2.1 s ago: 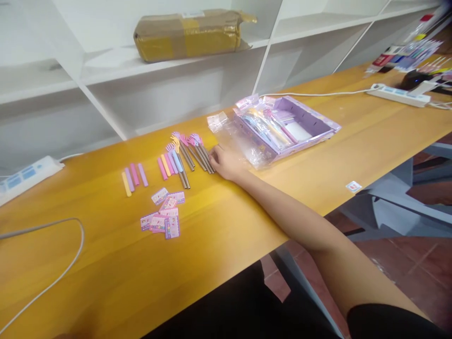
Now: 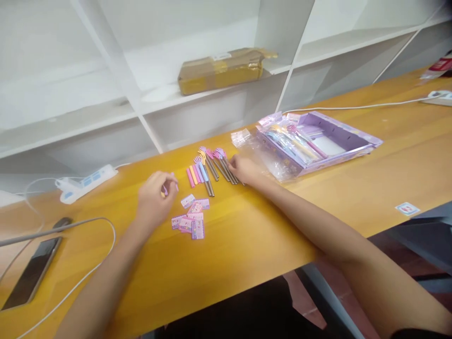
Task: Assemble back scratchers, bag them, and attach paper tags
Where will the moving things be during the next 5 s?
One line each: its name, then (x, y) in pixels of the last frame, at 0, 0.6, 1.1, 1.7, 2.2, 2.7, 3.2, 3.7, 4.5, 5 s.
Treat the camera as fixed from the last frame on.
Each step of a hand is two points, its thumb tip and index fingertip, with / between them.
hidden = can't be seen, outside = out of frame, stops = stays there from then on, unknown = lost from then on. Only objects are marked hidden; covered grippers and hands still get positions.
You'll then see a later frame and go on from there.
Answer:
purple handle grip: (165, 189) (165, 185) (158, 177) (188, 223) (190, 223) (188, 222) (187, 224) (187, 224) (187, 226) (192, 229)
telescopic back scratcher with purple claw: hidden (228, 167) (230, 155) (218, 194) (217, 197) (220, 197) (219, 198) (214, 203) (207, 211) (206, 218)
right hand: (229, 164)/(232, 167) (229, 167)/(232, 165) (231, 159)/(231, 156) (217, 184)/(216, 194) (220, 185)/(219, 194) (221, 188)/(219, 196) (220, 189)/(216, 198) (216, 193)/(210, 202) (216, 194)/(210, 209) (211, 203)/(205, 220)

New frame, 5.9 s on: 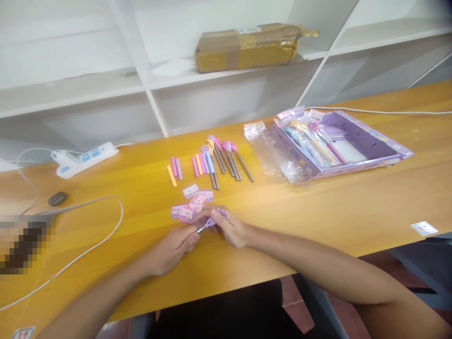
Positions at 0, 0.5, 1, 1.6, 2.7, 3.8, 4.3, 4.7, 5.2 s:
purple handle grip: hidden hidden (143, 211) (148, 218) (178, 222) (186, 221) (184, 220) (184, 217) (173, 219)
telescopic back scratcher with purple claw: (204, 227) (245, 174) (247, 176) (254, 180) (200, 210) (201, 210) (247, 171) (273, 155) (262, 156)
left hand: (197, 233)/(190, 247) (151, 215)/(145, 226) (145, 214)/(149, 209) (154, 217)/(152, 217) (184, 222)/(188, 220) (187, 224)/(190, 228) (184, 221)/(181, 233) (182, 220)/(180, 232) (179, 219)/(178, 212)
right hand: (212, 210)/(195, 226) (350, 111)/(331, 137) (353, 133)/(344, 139) (353, 143)/(354, 137) (209, 205)/(206, 198) (209, 193)/(210, 204) (309, 112)/(299, 123) (372, 73)/(360, 85) (346, 96)/(328, 97)

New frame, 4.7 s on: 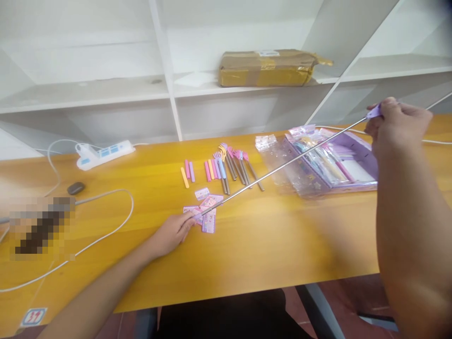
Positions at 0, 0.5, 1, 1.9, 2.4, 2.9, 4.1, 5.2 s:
purple handle grip: (196, 217) (185, 217) (179, 216) (183, 217) (189, 223) (187, 233) hidden hidden
telescopic back scratcher with purple claw: (286, 165) (275, 165) (237, 171) (198, 204) (202, 210) (201, 221) (290, 179) (246, 181)
left hand: (195, 219)/(191, 231) (191, 218)/(190, 211) (187, 214)/(183, 213) (191, 215)/(185, 214) (195, 223)/(197, 220) (199, 233)/(187, 238) (202, 238)/(197, 249) (200, 229)/(193, 241)
right hand: (383, 99)/(371, 109) (357, 117)/(340, 117) (293, 126)/(283, 131) (209, 194)/(206, 194) (205, 202)/(203, 198) unknown

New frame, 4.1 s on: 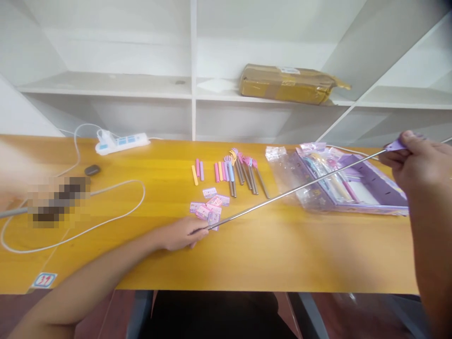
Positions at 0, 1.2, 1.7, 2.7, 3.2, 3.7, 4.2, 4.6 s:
telescopic back scratcher with purple claw: (300, 188) (256, 185) (216, 205) (214, 203) (216, 204) (216, 210) stops
clear plastic bag: hidden hidden hidden (290, 186) (233, 167) (250, 288) (197, 300) (206, 278)
left hand: (209, 231)/(202, 242) (207, 224)/(199, 234) (206, 220)/(195, 230) (201, 217)/(199, 226) (208, 227)/(213, 223) (210, 228)/(207, 234) (208, 226)/(206, 233) (206, 226)/(206, 232)
right hand: (398, 123)/(416, 151) (306, 148)/(303, 152) (224, 200)/(224, 192) (289, 181)/(304, 174) (240, 200)/(250, 179) (219, 281)/(211, 250) (229, 336)/(215, 306) (224, 269)/(224, 266)

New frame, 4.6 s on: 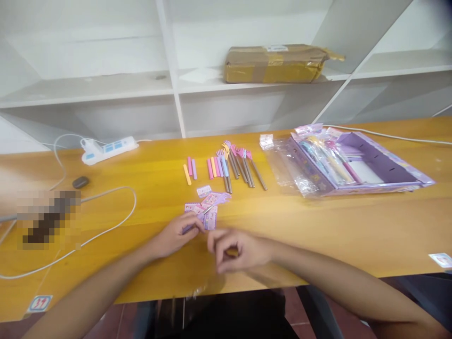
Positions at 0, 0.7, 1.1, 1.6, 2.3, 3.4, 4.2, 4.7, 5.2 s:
purple handle grip: (193, 222) (198, 224) (198, 224) (198, 224) (202, 224) (236, 242) (242, 241) hidden hidden
telescopic back scratcher with purple claw: (210, 208) (215, 214) (215, 213) (215, 212) (217, 211) (239, 205) (231, 207) (214, 227) (215, 226)
clear plastic bag: (201, 287) (198, 267) (220, 226) (204, 231) (208, 267) (166, 221) (178, 202) stops
left hand: (201, 228)/(202, 235) (207, 240)/(208, 243) (210, 242)/(209, 246) (210, 249)/(210, 240) (207, 240)/(205, 247) (152, 210)/(201, 204) (191, 210)/(191, 214) (188, 210)/(190, 211) (194, 215)/(196, 217)
right hand: (220, 276)/(221, 271) (207, 235)/(207, 232) (235, 207)/(245, 215) (208, 246)/(200, 243) (214, 212)/(211, 216) (219, 207)/(227, 209) (226, 207)/(225, 212) (215, 225)/(211, 235) (215, 223)/(211, 222)

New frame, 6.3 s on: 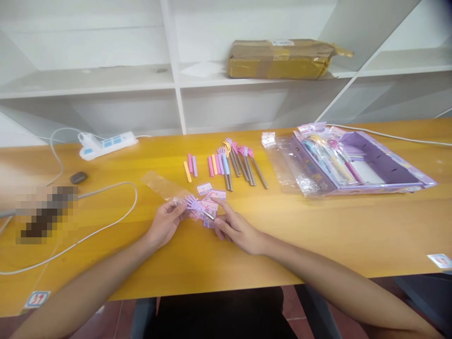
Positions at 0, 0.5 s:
left hand: (188, 204)/(190, 206) (196, 215)/(201, 218)

